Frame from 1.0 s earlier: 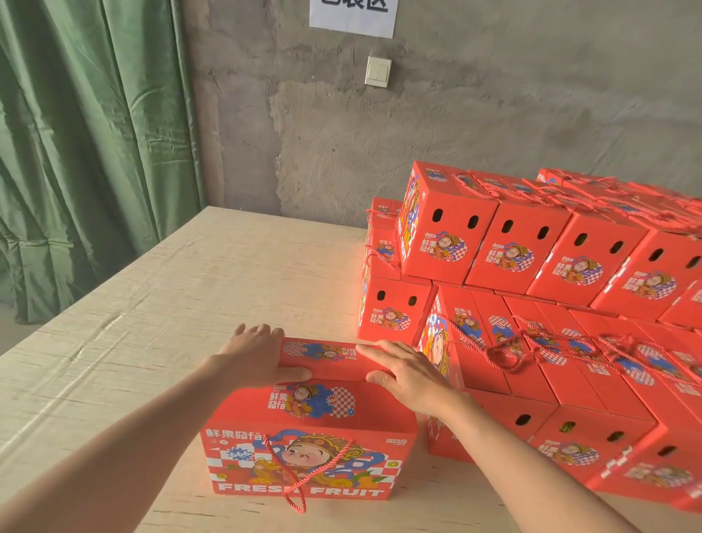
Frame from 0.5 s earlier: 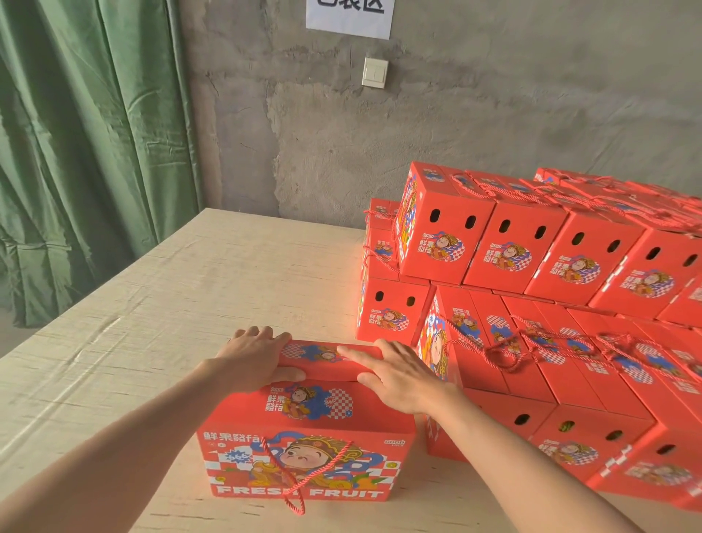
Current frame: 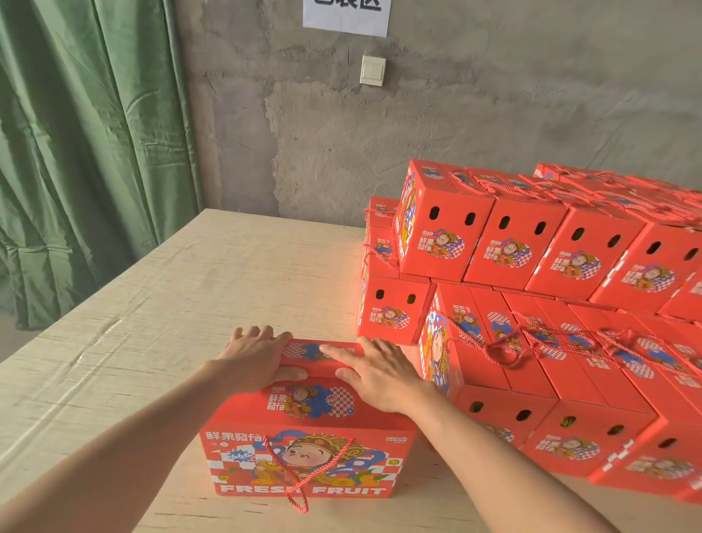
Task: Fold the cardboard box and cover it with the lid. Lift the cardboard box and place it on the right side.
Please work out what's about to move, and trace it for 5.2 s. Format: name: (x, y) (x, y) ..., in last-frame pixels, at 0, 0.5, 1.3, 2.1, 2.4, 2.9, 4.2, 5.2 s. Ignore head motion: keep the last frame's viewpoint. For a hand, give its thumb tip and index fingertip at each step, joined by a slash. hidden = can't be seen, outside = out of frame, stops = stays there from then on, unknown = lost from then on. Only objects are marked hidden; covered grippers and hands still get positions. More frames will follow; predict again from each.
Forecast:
red cardboard fruit gift box with rope handles: (308, 423) (308, 424) (307, 421) (312, 420) (311, 421) (311, 417) (339, 424) (337, 436)
left hand: (308, 374)/(292, 334) (302, 367)/(297, 329) (303, 363)/(300, 326) (312, 359)/(300, 329) (309, 354)/(301, 320) (338, 387)/(342, 352) (291, 386)/(278, 414) (299, 316)/(303, 336)
right hand: (335, 367)/(321, 342) (334, 368)/(322, 343) (336, 370)/(318, 346) (339, 360)/(322, 339) (333, 376)/(318, 352) (341, 370)/(335, 343) (373, 382)/(369, 370) (331, 304)/(322, 310)

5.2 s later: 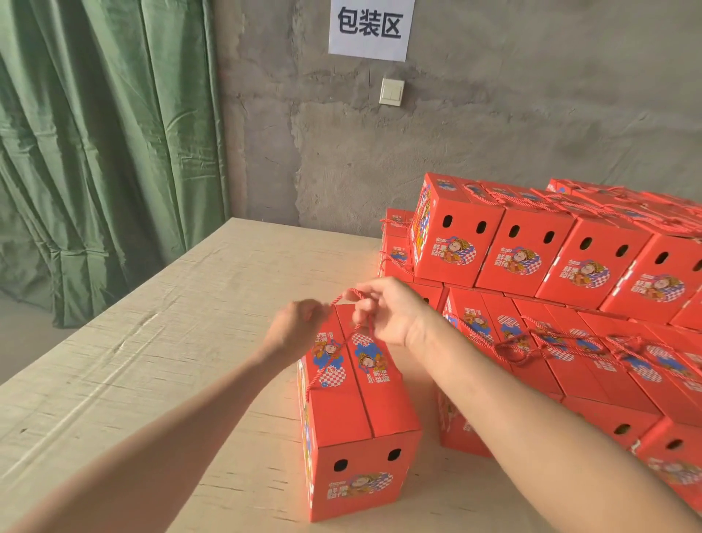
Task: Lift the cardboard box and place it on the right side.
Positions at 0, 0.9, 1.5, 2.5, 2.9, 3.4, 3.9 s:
red cardboard fruit gift box with rope handles: (355, 411) (391, 359) (408, 377) (415, 360) (413, 359) (417, 357) (426, 362)
left hand: (324, 305)/(326, 324) (361, 300)/(343, 269) (382, 368)/(372, 349) (398, 363)/(392, 332) (405, 371)/(406, 342) (407, 364)/(408, 340) (403, 360)/(412, 338)
right hand: (353, 294)/(345, 298) (402, 171)/(407, 172) (438, 285)/(444, 301) (405, 355)/(415, 341) (440, 384)/(441, 344) (446, 376)/(440, 345) (452, 394)/(460, 375)

